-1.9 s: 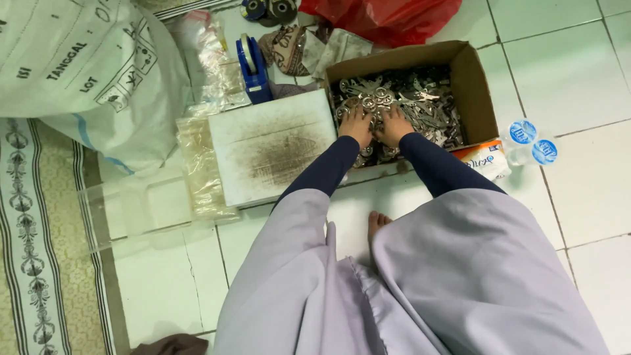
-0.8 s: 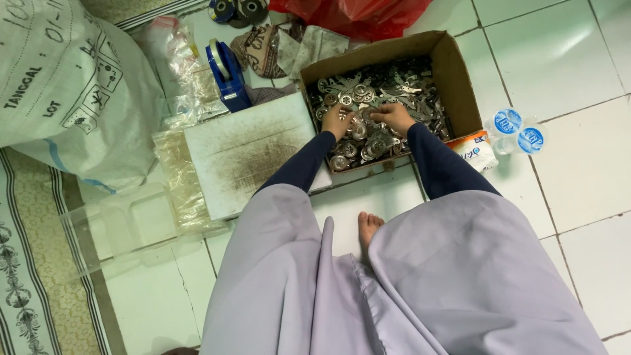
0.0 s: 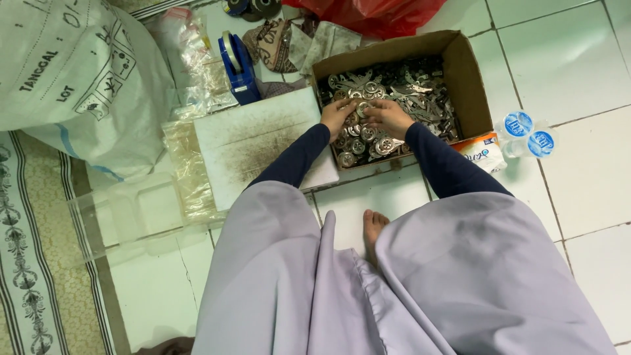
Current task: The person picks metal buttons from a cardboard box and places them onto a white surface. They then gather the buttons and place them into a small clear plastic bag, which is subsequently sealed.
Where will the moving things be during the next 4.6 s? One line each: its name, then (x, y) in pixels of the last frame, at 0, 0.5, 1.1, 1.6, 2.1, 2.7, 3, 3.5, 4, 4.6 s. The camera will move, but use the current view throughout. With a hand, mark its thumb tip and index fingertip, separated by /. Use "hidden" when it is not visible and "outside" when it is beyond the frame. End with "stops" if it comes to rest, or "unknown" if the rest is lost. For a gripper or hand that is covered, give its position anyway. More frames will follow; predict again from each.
round silver metal button: hidden hidden (337, 101) (306, 129) (277, 155) (276, 152) (275, 150) stops
round silver metal button: hidden hidden (356, 101) (309, 140) (301, 138) (298, 159) (294, 144) stops
left hand: (359, 101)/(351, 100) (366, 97)/(356, 95) (344, 102)/(338, 101) (283, 153)/(283, 150) (283, 164)/(286, 157) (292, 164)/(296, 154) (313, 137)/(322, 125) (355, 118)/(358, 114) (355, 121)/(354, 113) (329, 99)/(327, 97)
right hand: (361, 109)/(361, 106) (366, 95)/(367, 98) (360, 95)/(363, 97) (320, 137)/(320, 136) (313, 133)/(313, 131) (313, 161)/(311, 158) (330, 120)/(328, 110) (362, 125)/(363, 113) (362, 118)/(363, 111) (333, 99)/(337, 95)

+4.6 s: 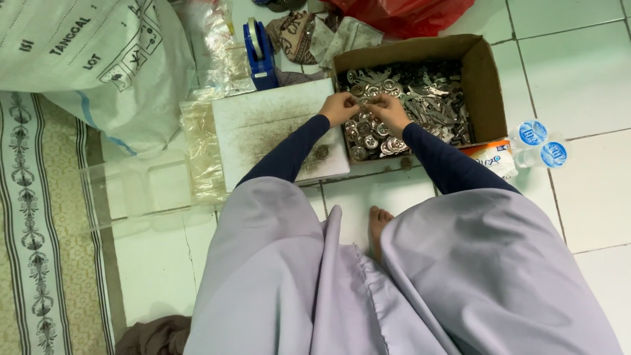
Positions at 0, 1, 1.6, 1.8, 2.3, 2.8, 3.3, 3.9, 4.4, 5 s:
round silver metal button: (361, 103) (281, 140) stops
round silver metal button: hidden hidden hidden hidden hidden hidden (389, 93) (327, 116) stops
left hand: (358, 106)/(356, 104) (280, 142)/(278, 139) (339, 105)/(343, 91) (371, 105)/(379, 90) (380, 124)/(383, 121) (387, 111)/(383, 103) (386, 93)/(382, 93) (324, 113)/(324, 110) (323, 105)/(329, 84) (375, 111)/(379, 106)
right hand: (363, 106)/(366, 103) (291, 139)/(290, 131) (344, 94)/(344, 81) (388, 81)/(392, 71) (396, 116)/(394, 105) (391, 111)/(395, 104) (390, 94)/(393, 92) (336, 118)/(338, 115) (335, 113)/(336, 109) (386, 119)/(387, 101)

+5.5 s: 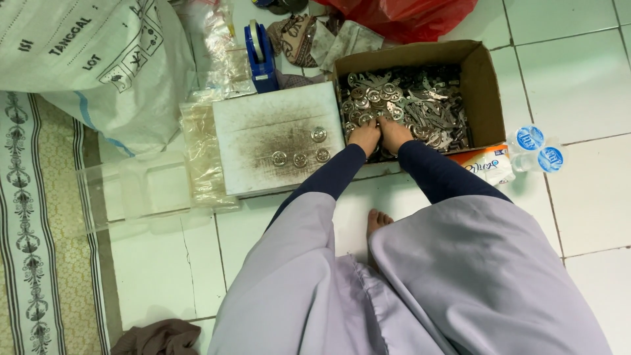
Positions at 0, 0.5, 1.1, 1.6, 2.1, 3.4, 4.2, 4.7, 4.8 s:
round silver metal button: hidden hidden (370, 99) (286, 124) (285, 123) (299, 140) stops
round silver metal button: hidden hidden hidden hidden hidden hidden (377, 106) (312, 119) (299, 120)
left hand: (372, 136)/(375, 131) (371, 130)/(375, 127) (367, 97)/(368, 91) (298, 121)/(302, 115) (294, 119)/(299, 118) (373, 138)/(373, 134) (374, 110)/(375, 107) (306, 116)/(308, 112) (293, 122)/(296, 117)
right hand: (385, 135)/(378, 122) (378, 133)/(378, 122) (370, 105)/(370, 105) (304, 118)/(304, 120) (307, 119)/(304, 111) (384, 136)/(387, 127) (381, 108)/(382, 106) (316, 117)/(316, 116) (303, 123)/(304, 121)

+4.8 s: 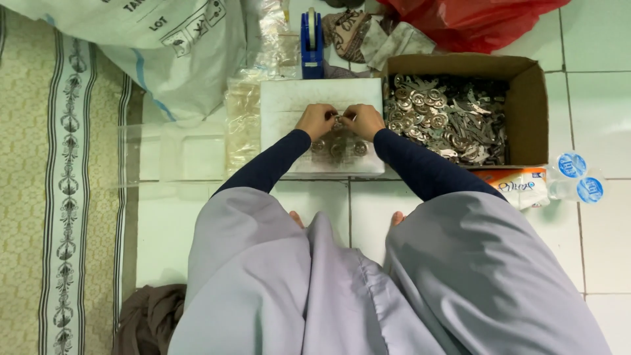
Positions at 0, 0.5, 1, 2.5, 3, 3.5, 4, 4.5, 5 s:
round silver metal button: (339, 115) (315, 122) stops
round silver metal button: hidden hidden hidden hidden (380, 96) (367, 94) (358, 103) stops
left hand: (333, 116)/(336, 112) (312, 125)/(315, 119) (364, 111)/(374, 100) (408, 118)/(411, 119) (373, 90)/(375, 86) (356, 96)/(361, 90) (409, 118)/(410, 118) (405, 136)/(406, 129) (404, 132)/(406, 129)
right hand: (343, 120)/(344, 118) (322, 121)/(327, 115) (389, 79)/(395, 77) (406, 122)/(409, 116) (384, 94)/(386, 90) (371, 94)/(373, 91) (418, 107)/(420, 102) (420, 140)/(419, 127) (414, 139)/(419, 126)

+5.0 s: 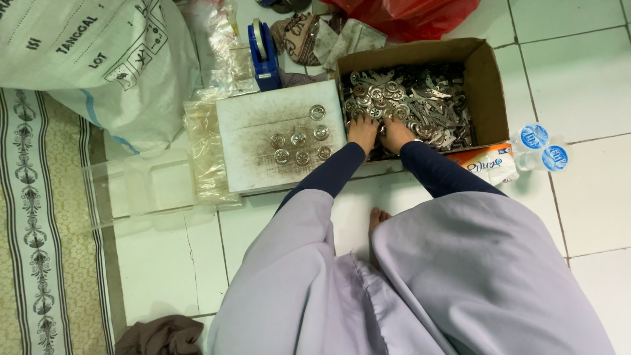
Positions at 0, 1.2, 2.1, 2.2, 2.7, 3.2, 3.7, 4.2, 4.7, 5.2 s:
round silver metal button: hidden (328, 99) (289, 105) (287, 107) (290, 112) stops
round silver metal button: hidden hidden hidden hidden hidden hidden hidden hidden (340, 81) (290, 97)
left hand: (371, 128)/(372, 124) (329, 89)/(327, 87) (290, 103)/(290, 102) (292, 99)/(292, 95) (372, 121)/(375, 122) (363, 129)/(365, 127) (364, 122)/(367, 122) (366, 123)/(368, 116) (335, 73)/(335, 69) (283, 90)/(286, 87)
right hand: (380, 134)/(383, 121) (336, 93)/(338, 89) (304, 103)/(304, 99) (306, 97)/(307, 92) (377, 115)/(375, 109) (375, 129)/(373, 118) (373, 129)/(372, 120) (367, 121)/(372, 111) (340, 78)/(346, 74) (292, 93)/(296, 92)

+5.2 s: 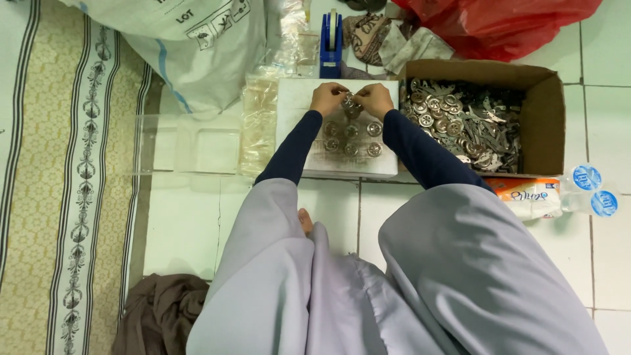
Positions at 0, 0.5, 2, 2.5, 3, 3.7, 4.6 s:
round silver metal button: (349, 101) (338, 102) (331, 111) (331, 111) (331, 111) hidden hidden
round silver metal button: hidden hidden hidden hidden hidden (340, 109) (323, 127)
left hand: (344, 93)/(348, 90) (331, 99)/(334, 95) (422, 139)/(419, 143) (415, 140)/(414, 143) (423, 137)/(421, 134) (335, 106)/(336, 102) (282, 121)/(281, 109)
right hand: (353, 98)/(356, 97) (344, 101)/(346, 99) (428, 142)/(428, 131) (426, 145)/(425, 133) (426, 135)/(426, 132) (346, 113)/(347, 111) (322, 105)/(336, 109)

